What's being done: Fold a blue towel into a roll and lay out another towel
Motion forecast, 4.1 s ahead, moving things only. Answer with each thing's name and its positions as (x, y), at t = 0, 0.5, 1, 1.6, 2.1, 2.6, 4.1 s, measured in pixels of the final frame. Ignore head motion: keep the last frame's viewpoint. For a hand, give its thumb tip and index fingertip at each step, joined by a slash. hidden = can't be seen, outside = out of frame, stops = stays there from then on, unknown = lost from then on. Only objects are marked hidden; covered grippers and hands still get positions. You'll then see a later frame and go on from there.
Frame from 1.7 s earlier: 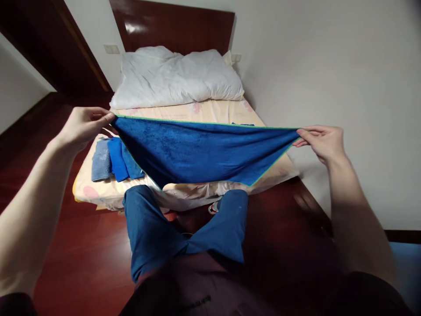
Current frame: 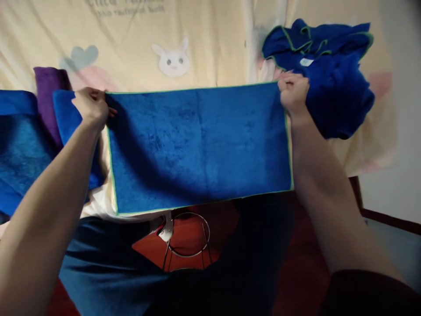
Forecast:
blue towel with green trim: (201, 146) (193, 149) (194, 147) (193, 154) (192, 153) (199, 160) (199, 160)
left hand: (99, 89)/(102, 94) (193, 134)/(191, 114) (128, 116)/(126, 116) (194, 167)/(192, 147) (137, 193)/(126, 173) (129, 226)/(121, 200) (88, 308)/(91, 284)
right hand: (281, 81)/(281, 81) (190, 129)/(188, 110) (267, 99)/(269, 88) (188, 161)/(188, 140) (265, 169)/(272, 151) (259, 192)/(275, 171) (196, 238)/(207, 203)

